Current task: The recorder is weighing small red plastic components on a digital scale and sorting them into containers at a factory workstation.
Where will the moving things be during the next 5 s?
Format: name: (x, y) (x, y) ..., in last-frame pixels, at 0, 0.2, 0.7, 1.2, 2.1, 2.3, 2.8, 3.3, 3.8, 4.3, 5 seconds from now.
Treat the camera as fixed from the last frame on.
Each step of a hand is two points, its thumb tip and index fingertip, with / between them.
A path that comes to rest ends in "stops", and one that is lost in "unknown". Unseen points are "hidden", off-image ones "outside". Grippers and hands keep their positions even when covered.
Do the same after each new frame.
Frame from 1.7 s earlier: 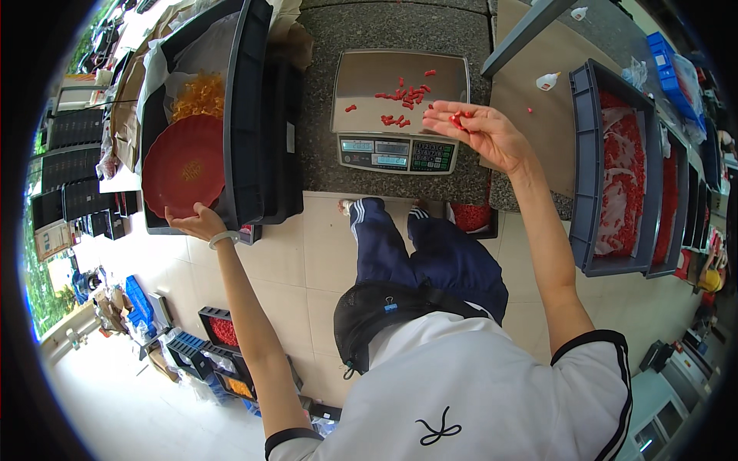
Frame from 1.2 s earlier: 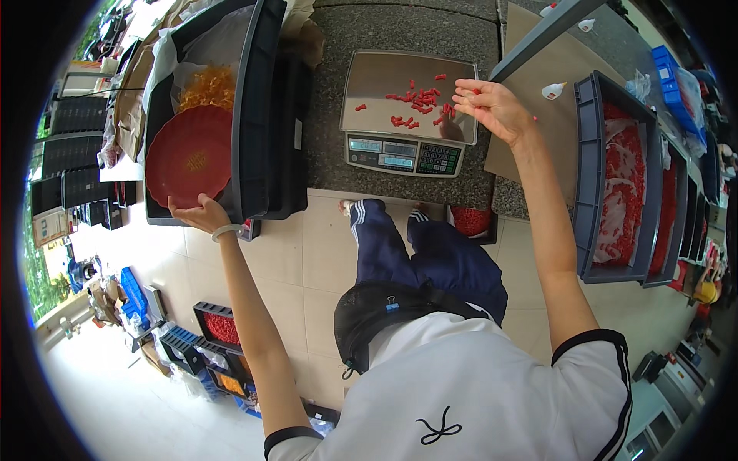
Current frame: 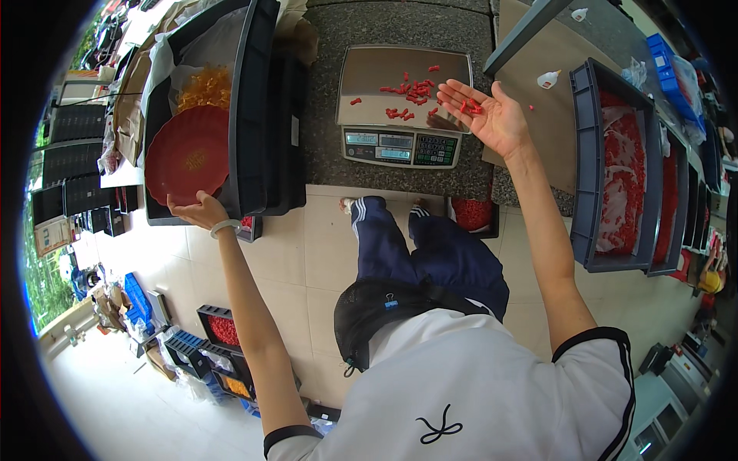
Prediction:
round red plate: (188, 158) (188, 158) (187, 158) (188, 157) (186, 161) (188, 159) (188, 156) (191, 154) (184, 155) (187, 125) (179, 167)
left hand: (200, 194)/(172, 194) (200, 193)/(172, 195) (200, 194)/(172, 194) (194, 194)/(169, 196) (188, 198)/(166, 201) (188, 194)/(167, 197) (189, 191)/(168, 196) (190, 187)/(168, 194) (188, 182)/(167, 189) (192, 153)/(169, 156) (184, 182)/(163, 183)

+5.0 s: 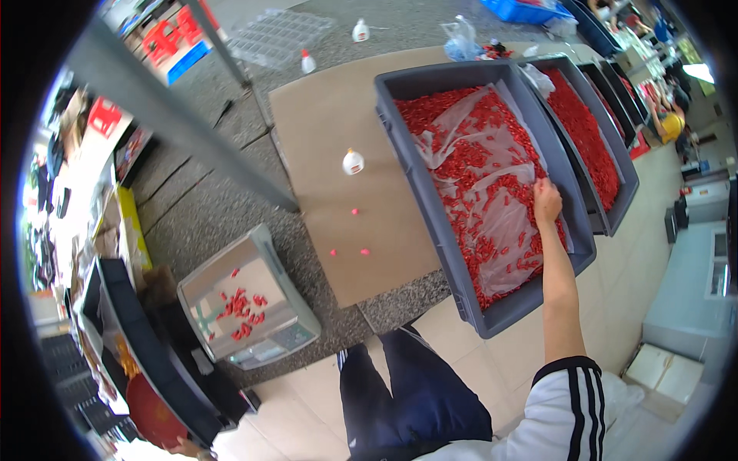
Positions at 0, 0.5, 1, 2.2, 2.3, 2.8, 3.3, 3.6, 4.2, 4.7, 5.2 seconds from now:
handful of red plastic components: (541, 184) (428, 238) (219, 303) hidden hidden hidden hidden hidden hidden hidden hidden
left hand: (166, 422)/(154, 428) (178, 434)/(162, 440) (180, 434)/(163, 440) (170, 430)/(160, 437) (170, 430)/(159, 438) (169, 430)/(158, 437) (170, 431)/(159, 439) stops
right hand: (539, 179)/(544, 182) (415, 203)/(420, 218) (204, 308)/(215, 303) (551, 216)/(559, 229) (544, 211)/(554, 223) (512, 193)/(523, 179) (499, 176)/(510, 165) (488, 207)/(491, 193) (467, 212)/(474, 190) (453, 225)/(457, 201) (481, 203)/(483, 201)

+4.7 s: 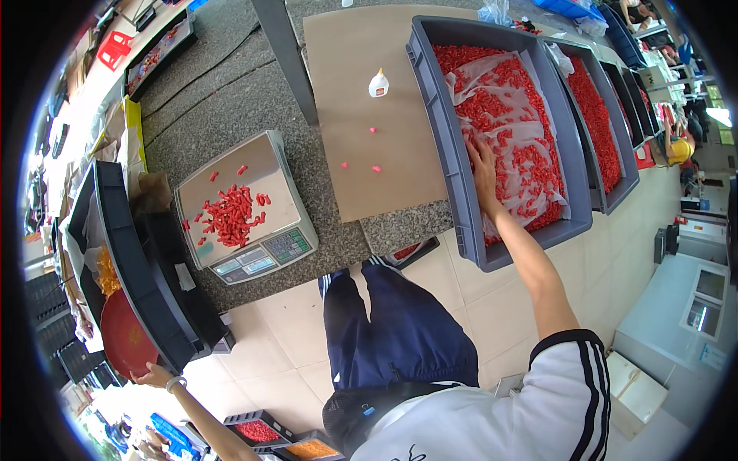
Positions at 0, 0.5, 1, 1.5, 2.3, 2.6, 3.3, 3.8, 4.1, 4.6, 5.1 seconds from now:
handful of red plastic components: hidden (496, 156) (501, 152) (229, 195) hidden hidden hidden hidden hidden hidden hidden
right hand: (464, 164)/(471, 142) (492, 151)/(494, 150) (499, 114)/(492, 133) (218, 195)/(228, 189) (489, 153)/(491, 146) (518, 208)/(529, 219) (509, 220)/(520, 223) (541, 123)/(537, 122) (542, 133)/(537, 139) (488, 173)/(513, 177) (489, 172)/(505, 170)

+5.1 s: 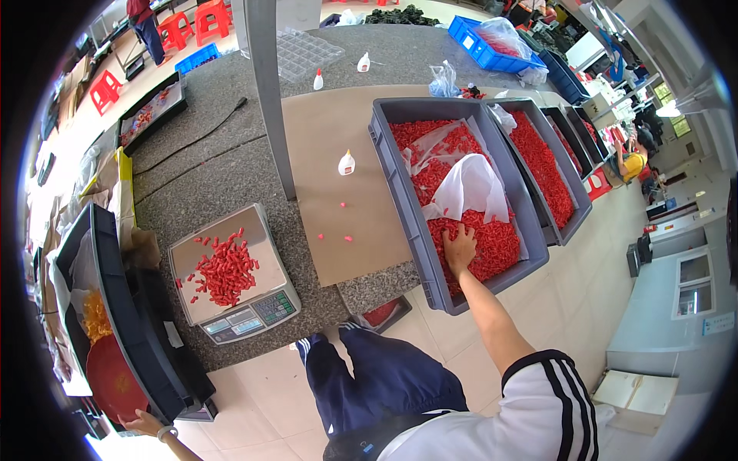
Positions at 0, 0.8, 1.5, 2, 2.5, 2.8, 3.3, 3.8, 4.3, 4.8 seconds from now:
handful of red plastic components: (459, 235) (492, 241) (330, 218) (211, 260) hidden hidden hidden hidden hidden hidden
handful of red plastic components: hidden hidden hidden hidden hidden hidden hidden hidden (458, 224) (487, 220)
right hand: (446, 231)/(460, 227) (495, 222)/(490, 230) (313, 207)/(318, 215) (205, 267)/(206, 250) (209, 278)/(203, 255) (203, 261)/(199, 255) (249, 255)/(235, 251) (444, 234)/(470, 231) (450, 222)/(456, 217) (482, 193)/(478, 195)

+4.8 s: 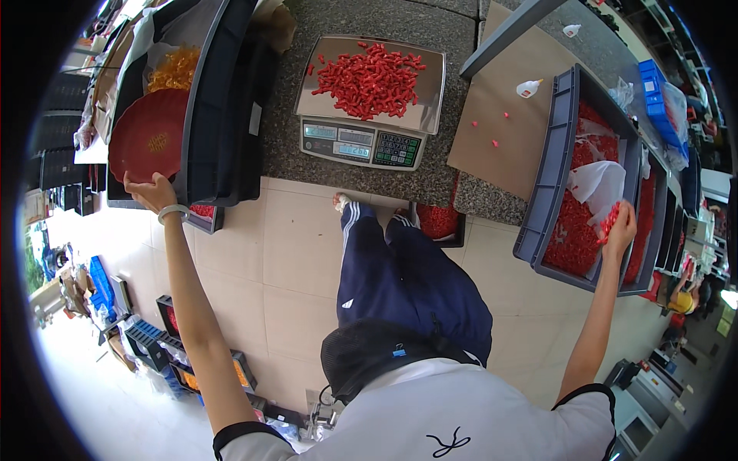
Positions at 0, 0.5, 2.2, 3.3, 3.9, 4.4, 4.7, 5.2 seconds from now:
round red plate: (151, 137) (152, 138) (133, 159) (153, 137) stops
handful of red plastic components: (610, 222) (402, 69) hidden hidden hidden hidden hidden hidden
handful of red plastic components: hidden hidden hidden (567, 233) (561, 144) (353, 71) (349, 64) hidden
left hand: (154, 176)/(129, 173) (156, 174)/(130, 172) (119, 200)/(104, 203) (146, 173)/(127, 176) (145, 176)/(126, 177) (146, 178)/(128, 177) (146, 179)/(128, 180) (154, 178)/(129, 173)
right hand: (622, 200)/(617, 199) (393, 66)/(402, 66) (560, 212)/(568, 232) (570, 222)/(564, 224) (570, 114)/(558, 128) (343, 82)/(353, 78) (337, 80)/(345, 74) (356, 77)/(358, 69)

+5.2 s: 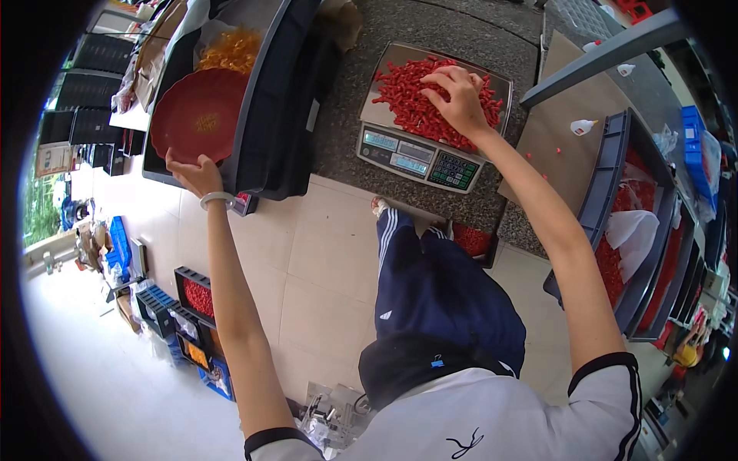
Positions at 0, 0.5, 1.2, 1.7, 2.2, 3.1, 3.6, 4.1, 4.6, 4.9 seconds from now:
handful of red plastic components: hidden hidden hidden (599, 268) (621, 250) (451, 93) hidden hidden hidden hidden
right hand: (427, 90)/(429, 82) (478, 64)/(466, 64) (581, 253)/(587, 279) (601, 255)/(603, 263) (636, 225)/(624, 231) (440, 91)/(451, 87) (604, 139)/(584, 133) (582, 252)/(579, 260) (585, 253)/(577, 260) (584, 264)/(583, 265)

